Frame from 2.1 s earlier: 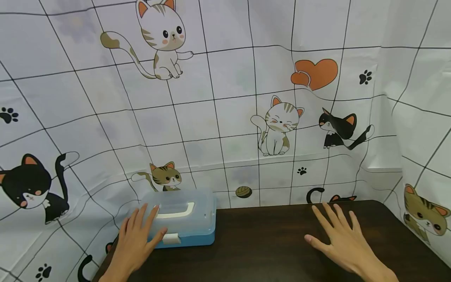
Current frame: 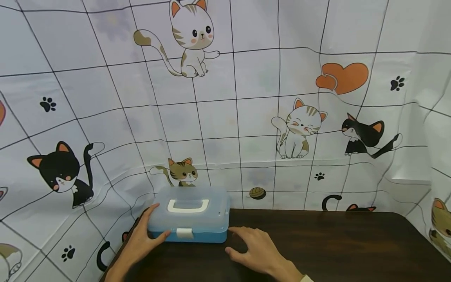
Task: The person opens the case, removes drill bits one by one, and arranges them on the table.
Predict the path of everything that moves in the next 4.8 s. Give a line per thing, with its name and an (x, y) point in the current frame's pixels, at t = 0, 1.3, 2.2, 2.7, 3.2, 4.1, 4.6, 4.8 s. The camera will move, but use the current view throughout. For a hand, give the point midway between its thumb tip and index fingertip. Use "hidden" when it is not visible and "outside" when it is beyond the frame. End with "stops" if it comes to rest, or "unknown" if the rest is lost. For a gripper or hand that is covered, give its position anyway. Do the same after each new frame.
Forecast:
right hand: (225, 237) (188, 239) (186, 234) (185, 235) (183, 236) (186, 239) (186, 243) (187, 244)

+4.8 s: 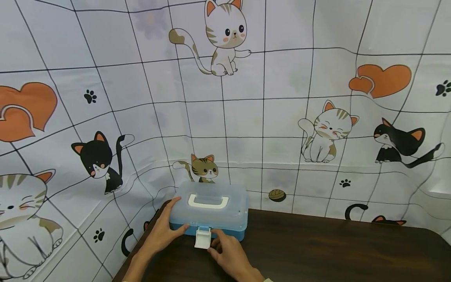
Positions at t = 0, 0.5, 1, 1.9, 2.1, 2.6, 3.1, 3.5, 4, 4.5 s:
right hand: (206, 239) (209, 240) (210, 238) (223, 223) (229, 214) (231, 214) (233, 215) (233, 214) (235, 209) (242, 210)

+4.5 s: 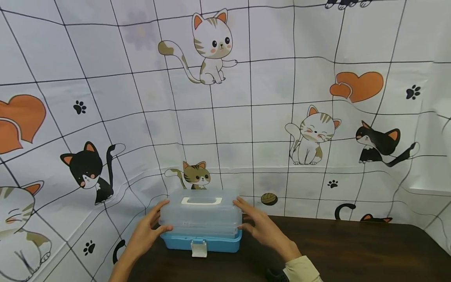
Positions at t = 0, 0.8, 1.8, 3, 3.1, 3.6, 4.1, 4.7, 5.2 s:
blue plastic case with clear lid: (202, 221) (205, 233) (215, 243) (224, 245) (227, 246) (238, 248) (244, 250) (250, 251) (253, 251)
left hand: (169, 213) (164, 204) (170, 209) (180, 210) (182, 212) (191, 218) (200, 225) (207, 231) (208, 234)
right hand: (235, 214) (244, 202) (257, 206) (262, 209) (264, 211) (272, 213) (279, 220) (287, 228) (288, 234)

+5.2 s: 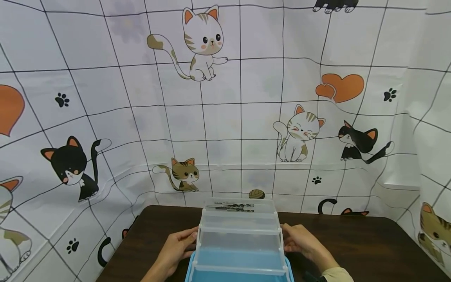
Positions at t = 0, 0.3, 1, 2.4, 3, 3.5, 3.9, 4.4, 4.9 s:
thin dark drill bit: hidden hidden hidden (236, 206) (237, 207) (239, 206) (241, 205) (266, 199) (291, 207)
left hand: (197, 230) (197, 231) (194, 213) (199, 216) stops
right hand: (274, 229) (274, 231) (280, 223) (244, 207) (246, 210) (247, 208) (250, 205) (274, 201) (297, 208)

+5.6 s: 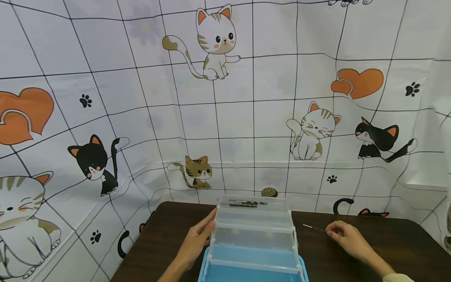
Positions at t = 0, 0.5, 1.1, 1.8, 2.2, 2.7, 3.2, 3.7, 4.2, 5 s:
thin dark drill bit: (315, 228) (316, 232) (317, 234) (313, 237) stops
thicker black twist drill bit: (250, 202) (250, 202) (250, 202) (250, 202) (250, 202) (250, 202) (250, 202) (249, 202) (249, 204) (268, 196)
right hand: (323, 231) (323, 234) (324, 237) (316, 225) (299, 200) (260, 196) (256, 204) (258, 205) (261, 206) (278, 196)

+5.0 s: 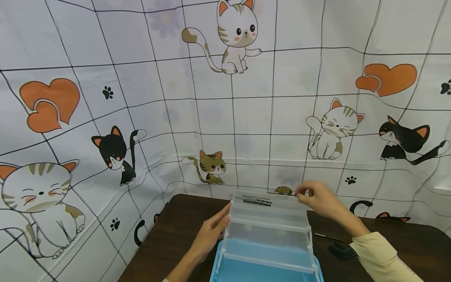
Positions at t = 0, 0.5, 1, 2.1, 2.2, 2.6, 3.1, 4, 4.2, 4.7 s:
thicker black twist drill bit: (283, 194) (323, 202) (332, 234) (334, 240) (334, 239) (335, 240) (332, 241) (332, 241) (332, 241) hidden
right hand: (293, 194) (333, 203) (342, 234) (343, 245) (343, 245) (344, 242) (339, 226) (282, 193) (271, 196) (262, 203)

